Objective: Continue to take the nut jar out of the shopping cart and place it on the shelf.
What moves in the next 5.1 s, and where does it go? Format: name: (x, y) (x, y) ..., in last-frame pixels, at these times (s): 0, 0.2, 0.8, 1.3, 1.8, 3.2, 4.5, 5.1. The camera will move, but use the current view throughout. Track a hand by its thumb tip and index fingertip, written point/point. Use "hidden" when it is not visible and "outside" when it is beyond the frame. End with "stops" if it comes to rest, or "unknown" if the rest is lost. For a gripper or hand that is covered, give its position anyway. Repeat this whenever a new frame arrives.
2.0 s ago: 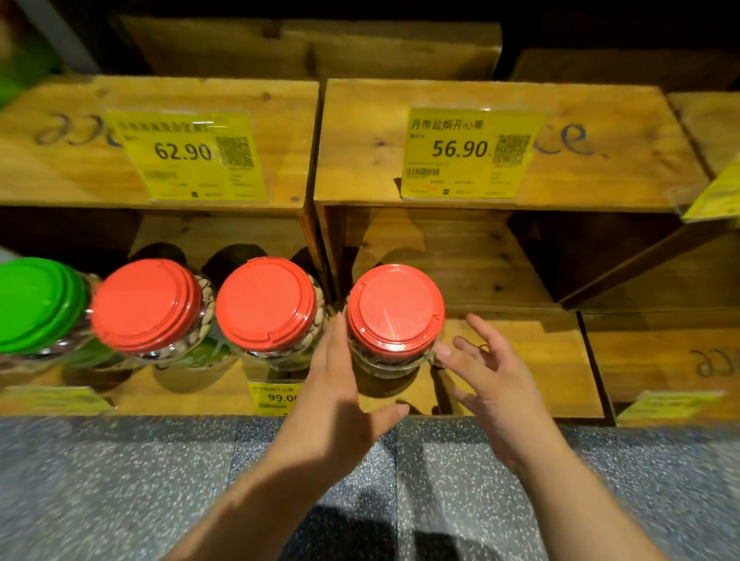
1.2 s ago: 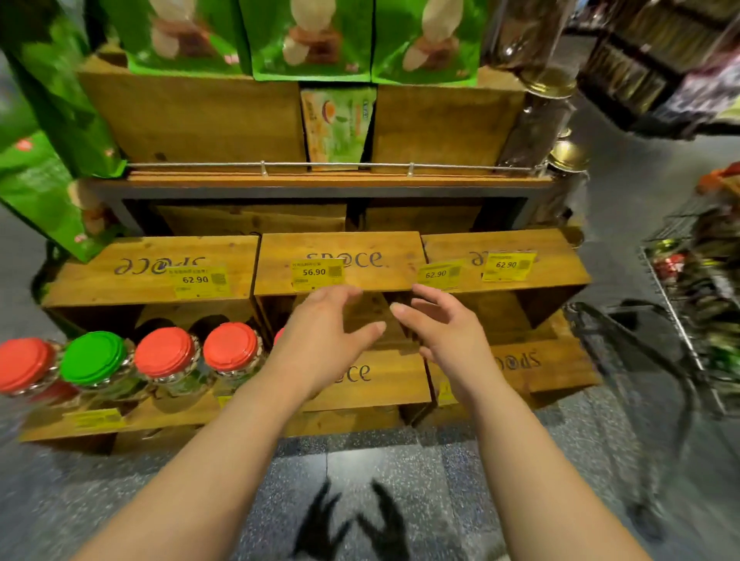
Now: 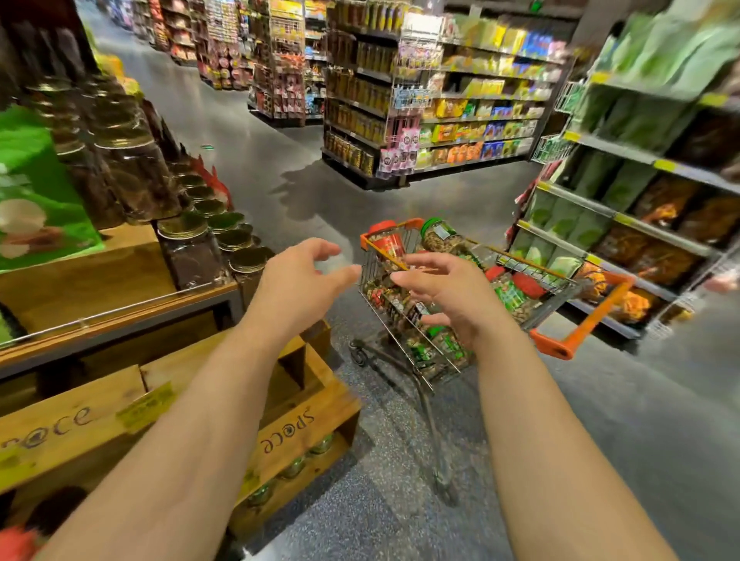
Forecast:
green-lidded Fancy Nut Mix jar: (470, 310) (470, 310) (470, 310) (470, 310) (470, 310) (471, 310) (499, 268) (530, 240)
left hand: (360, 260)/(339, 243) (367, 244)/(346, 227) (395, 244)/(382, 228) (502, 219)/(480, 209) (508, 232)/(486, 226) (471, 297)/(464, 288) (501, 260)/(498, 239) (540, 231)/(516, 192)
right hand: (390, 274)/(400, 258) (399, 260)/(410, 245) (446, 253)/(460, 245) (551, 226)/(554, 220) (537, 246)/(540, 242) (483, 281)/(487, 308) (515, 251)/(517, 271) (551, 224)/(541, 240)

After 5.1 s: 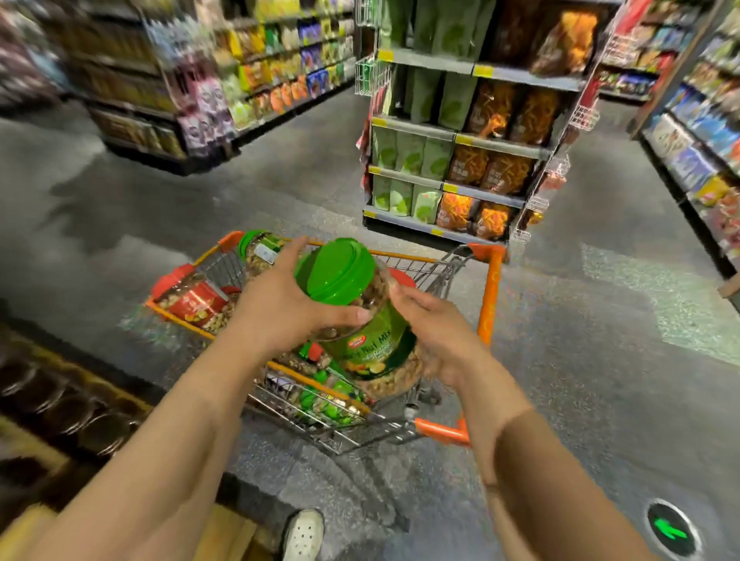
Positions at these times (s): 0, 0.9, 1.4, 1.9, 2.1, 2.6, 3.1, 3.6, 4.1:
green-lidded Fancy Nut Mix jar: (362, 320) hidden hidden hidden hidden hidden hidden hidden outside

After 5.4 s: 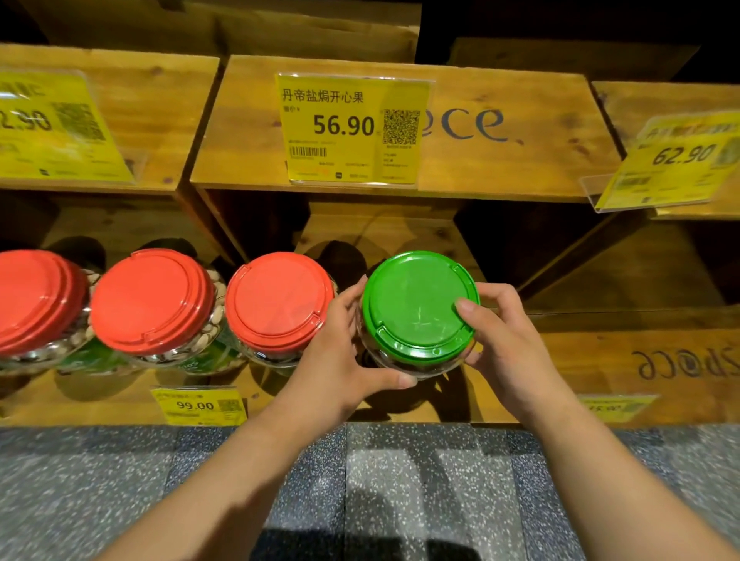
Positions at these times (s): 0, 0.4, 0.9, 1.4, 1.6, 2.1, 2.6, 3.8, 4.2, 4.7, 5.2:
left hand: (419, 393)/(370, 282) (421, 386)/(378, 286) (408, 363)/(361, 278) (404, 359)/(356, 294) (399, 359)/(352, 290) (414, 387)/(363, 311) unknown
right hand: (459, 308)/(459, 291) (454, 318)/(457, 303) (451, 306)/(451, 296) (443, 307)/(447, 299) (437, 306)/(443, 300) (480, 320)/(485, 307) unknown

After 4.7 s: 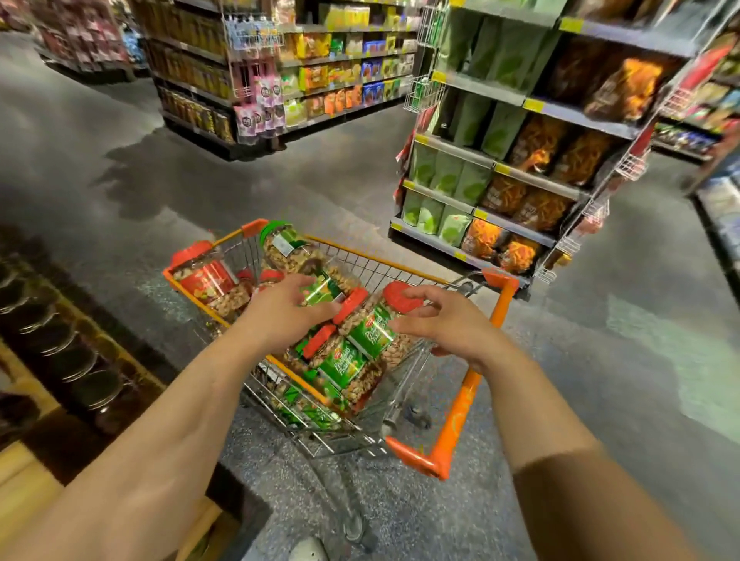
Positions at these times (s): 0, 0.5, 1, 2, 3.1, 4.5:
red-lidded pistachio jar: (372, 329) (372, 329) (372, 329) (375, 322) (448, 299) hidden
left hand: (342, 300)/(315, 275) (362, 302)/(320, 285) (368, 313)/(333, 327) (368, 304)/(344, 316) (451, 253)/(333, 267) unknown
right hand: (387, 320)/(398, 292) (406, 294)/(411, 276) (386, 300)/(384, 291) (376, 310)/(370, 285) (478, 285)/(404, 196) unknown

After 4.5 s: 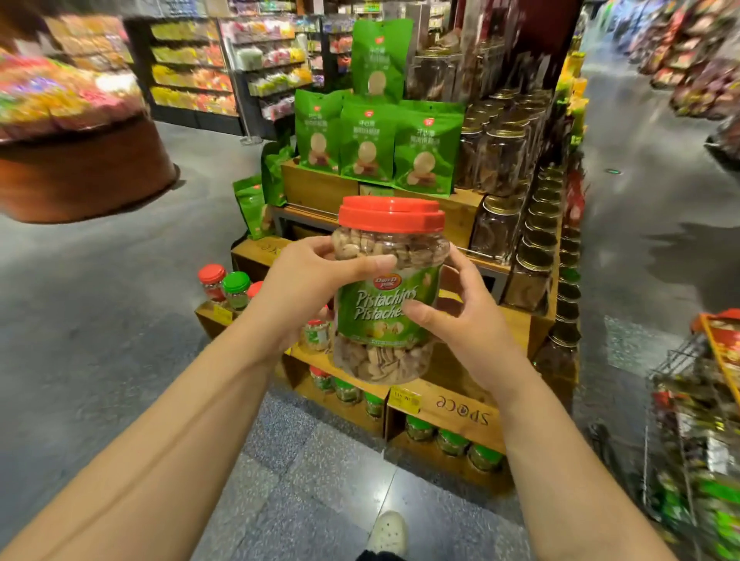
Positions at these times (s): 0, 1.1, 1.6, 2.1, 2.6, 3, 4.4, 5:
red-lidded pistachio jar: (387, 290) (368, 221) (362, 287) (366, 321) (371, 340) stops
left hand: (395, 265)/(374, 261) (363, 229)/(361, 210) (352, 298)/(359, 277) (355, 336)/(363, 309) (360, 357)/(365, 327) (368, 361)/(371, 332) (362, 351)/(364, 332) (353, 307)/(363, 297)
right hand: (401, 301)/(439, 235) (391, 195)/(396, 216) (370, 273)/(383, 293) (366, 317)/(384, 330) (370, 337)/(385, 347) (376, 346)/(389, 348) (372, 330)/(395, 344) (360, 295)/(385, 303)

